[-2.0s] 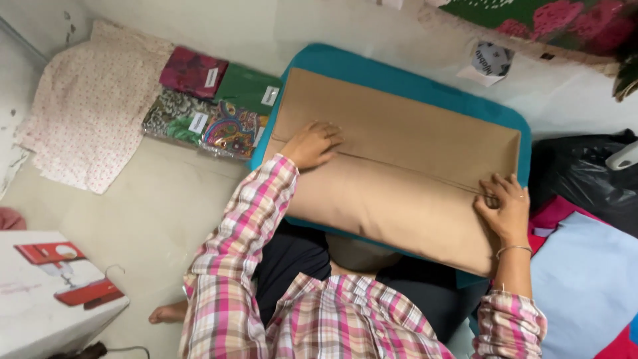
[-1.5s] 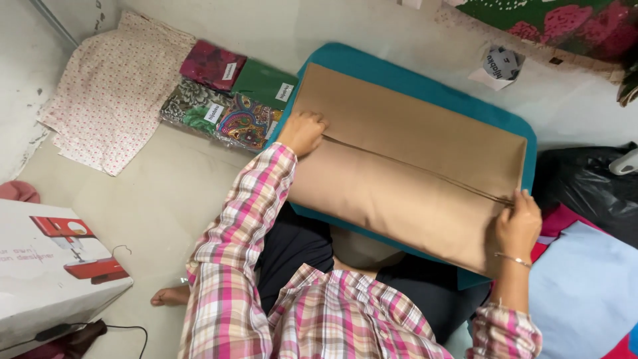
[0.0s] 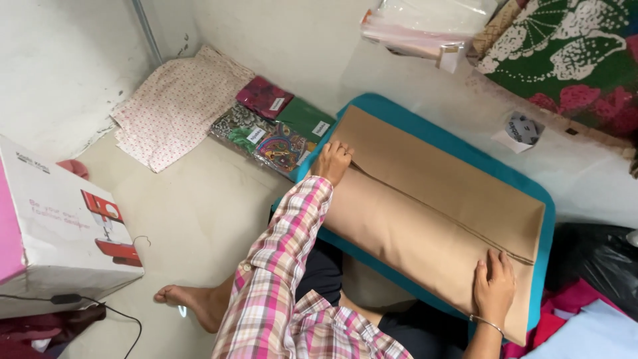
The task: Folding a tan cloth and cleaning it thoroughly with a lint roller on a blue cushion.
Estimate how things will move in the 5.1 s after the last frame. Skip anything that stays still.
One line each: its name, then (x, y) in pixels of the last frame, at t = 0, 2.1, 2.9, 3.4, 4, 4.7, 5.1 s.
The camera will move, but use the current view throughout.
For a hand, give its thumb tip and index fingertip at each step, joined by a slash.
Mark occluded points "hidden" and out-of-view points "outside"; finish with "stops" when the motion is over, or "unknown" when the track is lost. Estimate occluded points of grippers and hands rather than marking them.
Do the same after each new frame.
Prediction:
tan cloth: (429, 217) (425, 198) stops
white lint roller: (634, 238) hidden (376, 140) (375, 143) (395, 148) (423, 181) (465, 181)
left hand: (346, 152)/(350, 152) (347, 154)/(350, 146) (351, 155)/(347, 140) (351, 152)/(347, 139) (355, 151)/(348, 137) (356, 157)/(343, 136) (356, 156)/(343, 135)

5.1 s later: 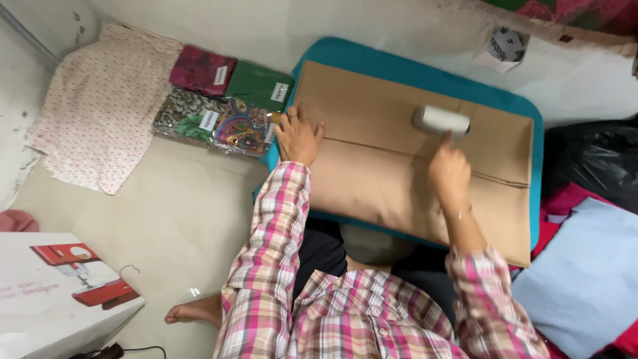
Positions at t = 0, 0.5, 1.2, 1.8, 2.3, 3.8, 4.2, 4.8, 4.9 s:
white lint roller: (445, 125) (509, 120) (514, 136) (473, 225) (293, 156) (435, 237) (457, 151) (464, 129) (466, 159)
left hand: (322, 126)/(302, 105) (321, 126)/(301, 105) (316, 124)/(298, 105) (290, 177)/(274, 167) (278, 187)/(272, 183) (278, 192)/(263, 174) (386, 166)/(380, 140) stops
right hand: (440, 157)/(451, 136) (499, 143)/(506, 141) (505, 160)/(520, 145) (495, 266)/(492, 239) (332, 174)/(314, 158) (472, 273)/(457, 246) (466, 182)/(468, 161) (464, 162)/(462, 152) (467, 190)/(469, 165)

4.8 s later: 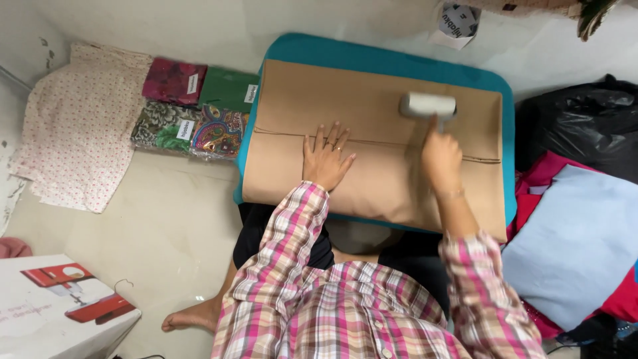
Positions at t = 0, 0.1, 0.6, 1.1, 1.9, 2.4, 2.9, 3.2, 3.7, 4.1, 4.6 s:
tan cloth: (375, 146) (375, 146) (375, 146) (375, 146) (381, 151) (386, 150) (385, 152) (387, 148) (375, 152) (376, 153) (386, 138)
white lint roller: (432, 109) (436, 138) (483, 143) outside (614, 90) stops
left hand: (355, 156)/(348, 131) (355, 157)/(348, 132) (353, 156)/(346, 132) (354, 155)/(348, 128) (293, 131)/(305, 120) (282, 118)/(288, 115) (281, 119)/(288, 115) (279, 122)/(283, 117) (254, 176)/(247, 167) (255, 204)/(260, 189) (257, 108)/(257, 109)
right hand: (435, 141)/(433, 131) (440, 169)/(440, 144) (473, 174)/(483, 151) outside (484, 153)/(490, 132) (499, 150)/(489, 137) (498, 156)/(493, 150) (501, 159)/(497, 151) (498, 194)/(506, 179) (507, 248)/(502, 218) (529, 137)/(531, 130)

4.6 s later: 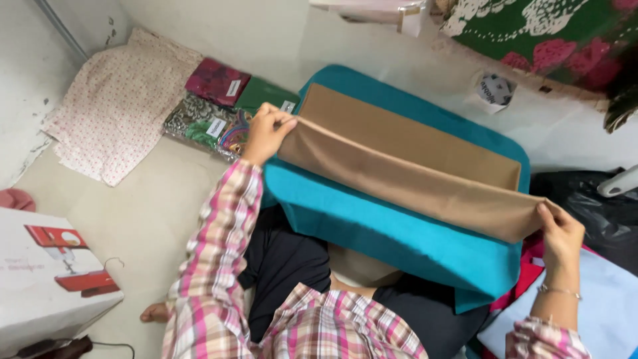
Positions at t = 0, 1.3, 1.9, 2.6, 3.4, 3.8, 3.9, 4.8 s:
tan cloth: (409, 175) (440, 176) (411, 185) stops
white lint roller: (622, 182) (622, 182) (622, 182) (622, 182) (335, 185) (351, 138) (349, 129) (381, 196)
left hand: (294, 120)/(294, 121) (300, 99)/(306, 94) (371, 162)/(371, 151) (353, 157)/(352, 133) (301, 123)/(320, 110) (298, 122)/(316, 110) (304, 123)/(320, 111) (355, 154)/(350, 131)
right hand: (539, 205)/(542, 198) (602, 220)/(607, 218) (410, 174)/(418, 158) (631, 207)/outside (345, 224)/(344, 192) (352, 167)/(353, 146) (348, 155)/(353, 136) (375, 218)/(386, 201)

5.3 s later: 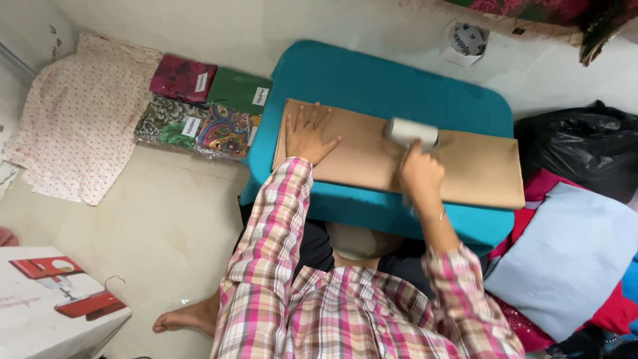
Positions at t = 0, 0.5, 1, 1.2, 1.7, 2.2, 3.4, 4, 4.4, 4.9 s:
white lint roller: (414, 137) (466, 129) (503, 173) (522, 142) (515, 180) (507, 177) (361, 125) (371, 165) (414, 143) (476, 128)
left hand: (340, 140)/(330, 111) (340, 139)/(330, 111) (340, 139)/(328, 111) (339, 138)/(328, 111) (336, 138)/(326, 111) (336, 138)/(325, 111) (318, 130)/(314, 112) stops
right hand: (408, 158)/(419, 144) (453, 153)/(462, 139) (471, 195)/(483, 185) (491, 161)/(499, 158) (484, 204)/(498, 192) (489, 217)/(490, 197) (365, 159)/(366, 138) (390, 199)/(390, 178) (415, 175)/(420, 159) (471, 158)/(476, 145)

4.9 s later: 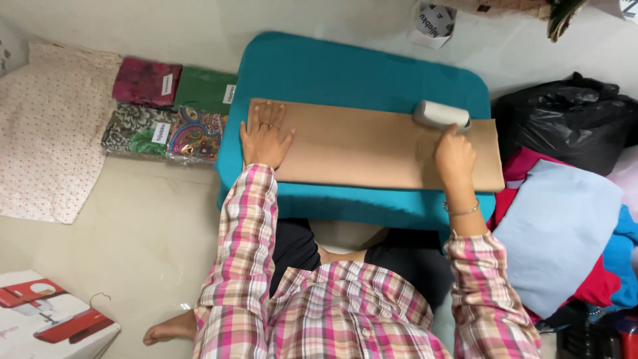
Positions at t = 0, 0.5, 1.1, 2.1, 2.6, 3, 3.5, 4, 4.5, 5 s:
white lint roller: (445, 118) (487, 149) (484, 189) (484, 152) (483, 193) (480, 127) (443, 121) (388, 147) (311, 141) (294, 157)
left hand: (293, 130)/(283, 106) (293, 130)/(282, 107) (291, 131)/(281, 107) (292, 130)/(282, 107) (292, 130)/(281, 106) (293, 129)/(282, 106) (292, 128)/(282, 106) (292, 128)/(282, 106) (256, 117)/(262, 96) (232, 121)/(248, 95)
right hand: (449, 143)/(454, 129) (478, 173)/(493, 161) (488, 215)/(497, 204) (477, 175)/(487, 167) (483, 219)/(492, 209) (480, 149)/(489, 142) (446, 147)/(453, 135) (395, 172)/(399, 157) (326, 168)/(324, 149) (306, 178)/(306, 160)

